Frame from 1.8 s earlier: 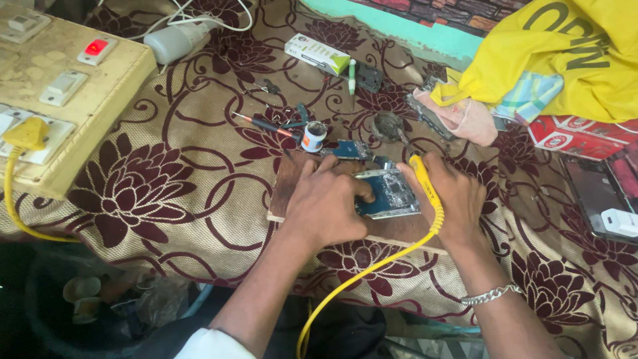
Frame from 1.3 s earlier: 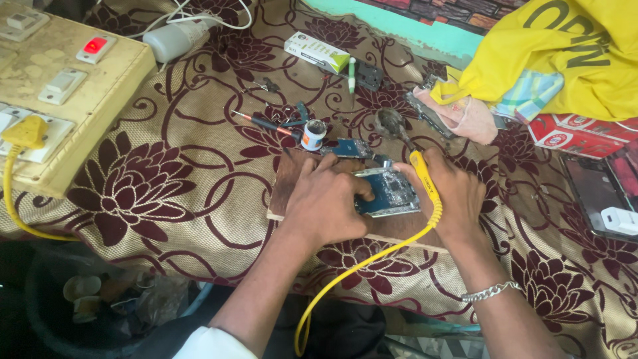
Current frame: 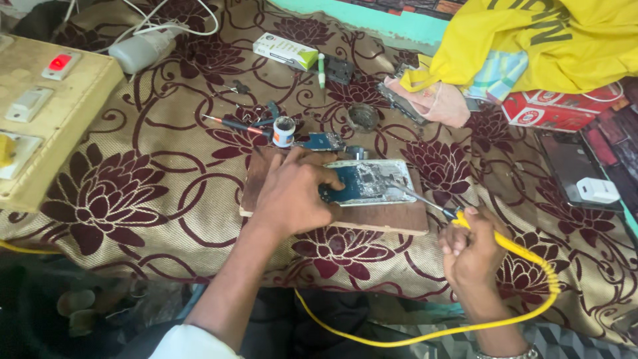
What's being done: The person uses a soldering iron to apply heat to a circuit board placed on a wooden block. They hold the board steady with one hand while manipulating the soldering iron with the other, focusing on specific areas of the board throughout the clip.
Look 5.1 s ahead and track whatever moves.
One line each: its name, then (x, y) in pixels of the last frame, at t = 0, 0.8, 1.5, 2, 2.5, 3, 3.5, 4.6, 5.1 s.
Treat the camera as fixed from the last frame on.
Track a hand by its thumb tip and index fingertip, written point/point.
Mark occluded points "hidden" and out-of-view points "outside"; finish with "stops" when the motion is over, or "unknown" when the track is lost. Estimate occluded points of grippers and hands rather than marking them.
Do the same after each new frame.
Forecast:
yellow soldering iron: (461, 218) (463, 227) (450, 236) (449, 235) (458, 225) (464, 223) (458, 224) stops
right hand: (471, 211)/(473, 226) (473, 220)/(472, 224) (462, 232)/(455, 245) (462, 228)/(453, 245) (469, 218)/(466, 218) (475, 211)/(473, 225) (468, 215)/(466, 223) (470, 212)/(467, 220) (478, 205)/(471, 224)

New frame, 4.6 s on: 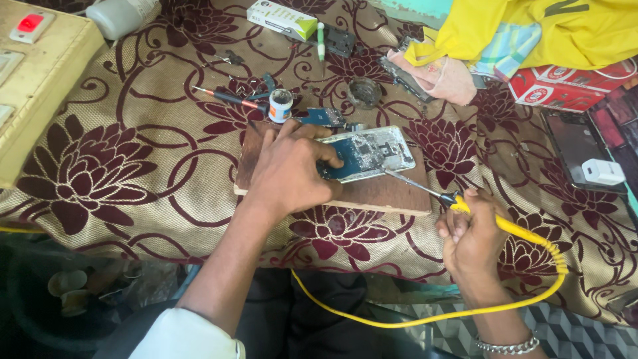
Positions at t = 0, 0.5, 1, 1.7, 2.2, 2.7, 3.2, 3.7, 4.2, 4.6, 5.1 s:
yellow soldering iron: (461, 204) (461, 200) (453, 191) (448, 191) (459, 201) (458, 204) (434, 213) (438, 205) (451, 197) (455, 202) (443, 205)
right hand: (473, 193)/(469, 201) (482, 186)/(473, 205) (478, 185)/(460, 200) (471, 186)/(452, 201) (478, 186)/(474, 206) (473, 191)/(470, 208) (443, 210)/(437, 229) (450, 197)/(438, 215) (463, 186)/(458, 194) (471, 190)/(464, 206) (456, 194)/(443, 212)

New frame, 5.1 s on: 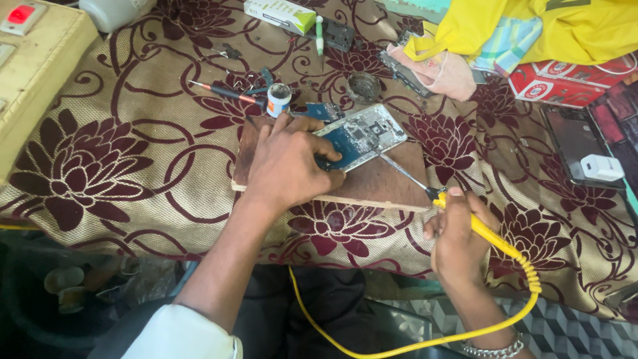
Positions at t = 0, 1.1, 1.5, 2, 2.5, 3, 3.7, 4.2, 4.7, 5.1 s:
yellow soldering iron: (443, 201) (455, 194) (456, 194) (457, 192) (453, 195) (451, 195) (443, 205) (411, 219) (398, 211) (429, 197)
opened phone with blue circuit board: (358, 139) (359, 139) (359, 138) (360, 137) (359, 139) (358, 139) (358, 145) (351, 146) (350, 148) (352, 152)
left hand: (334, 181)/(335, 159) (337, 181)/(334, 160) (336, 182)/(336, 160) (336, 182)/(336, 160) (336, 181)/(336, 160) (334, 184)/(334, 162) (334, 190)/(334, 167) (332, 192)/(328, 170) (334, 193)/(328, 172) (330, 198)/(331, 174)
right hand: (456, 190)/(442, 208) (465, 180)/(457, 199) (465, 181)/(456, 198) (480, 177)/(455, 198) (467, 183)/(462, 199) (461, 183)/(456, 199) (454, 192)/(449, 213) (410, 208)/(417, 229) (391, 200)/(402, 223) (438, 194)/(428, 202)

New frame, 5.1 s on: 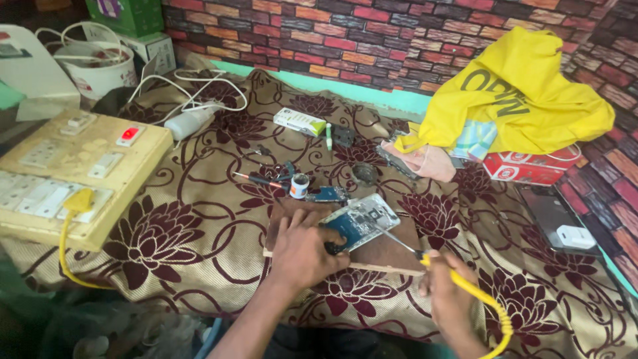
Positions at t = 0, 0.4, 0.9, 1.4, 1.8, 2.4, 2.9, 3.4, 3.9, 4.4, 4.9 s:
yellow soldering iron: (428, 260) (442, 255) (431, 250) (437, 251) (449, 260) (435, 262) (425, 258) (438, 250) (434, 247) (445, 252) (448, 258)
right hand: (435, 257)/(428, 264) (453, 247)/(446, 258) (444, 247)/(432, 259) (450, 243)/(438, 259) (457, 252)/(456, 256) (440, 256)/(443, 277) (428, 258)/(433, 273) (452, 241)/(441, 258) (451, 245)/(434, 255) (456, 243)/(454, 258) (453, 249)/(451, 267)

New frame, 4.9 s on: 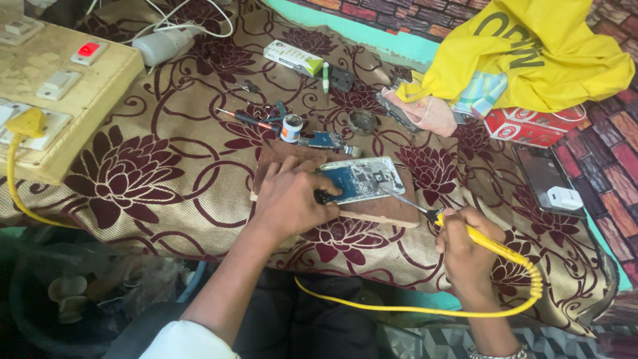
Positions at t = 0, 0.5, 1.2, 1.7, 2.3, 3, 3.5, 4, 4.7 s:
yellow soldering iron: (442, 220) (429, 217) (422, 211) (431, 207) (432, 206) (433, 207) (436, 206) (432, 208) (439, 223)
right hand: (448, 212)/(444, 229) (433, 211)/(433, 233) (425, 205)/(424, 224) (443, 198)/(435, 215) (447, 196)/(438, 210) (453, 195)/(435, 214) (460, 196)/(437, 214) (454, 198)/(434, 215) (449, 216)/(443, 225)

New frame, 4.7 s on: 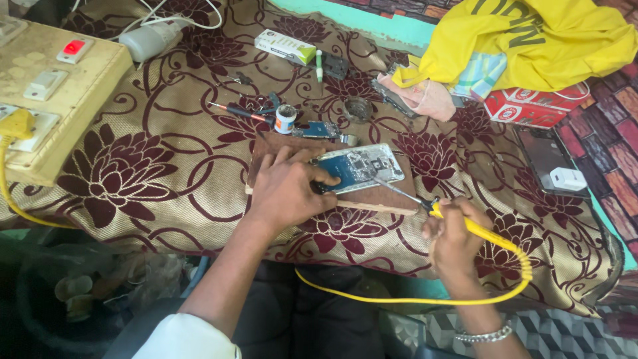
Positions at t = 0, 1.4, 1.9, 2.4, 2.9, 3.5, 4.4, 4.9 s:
yellow soldering iron: (437, 210) (420, 217) (420, 214) (432, 205) (432, 218) (430, 224) (414, 224) (395, 230)
right hand: (447, 203)/(441, 213) (416, 214)/(433, 228) (422, 207)/(433, 229) (444, 198)/(434, 219) (440, 211)/(436, 232) (433, 221)/(447, 241) (415, 220)/(431, 241) (391, 228)/(410, 246)

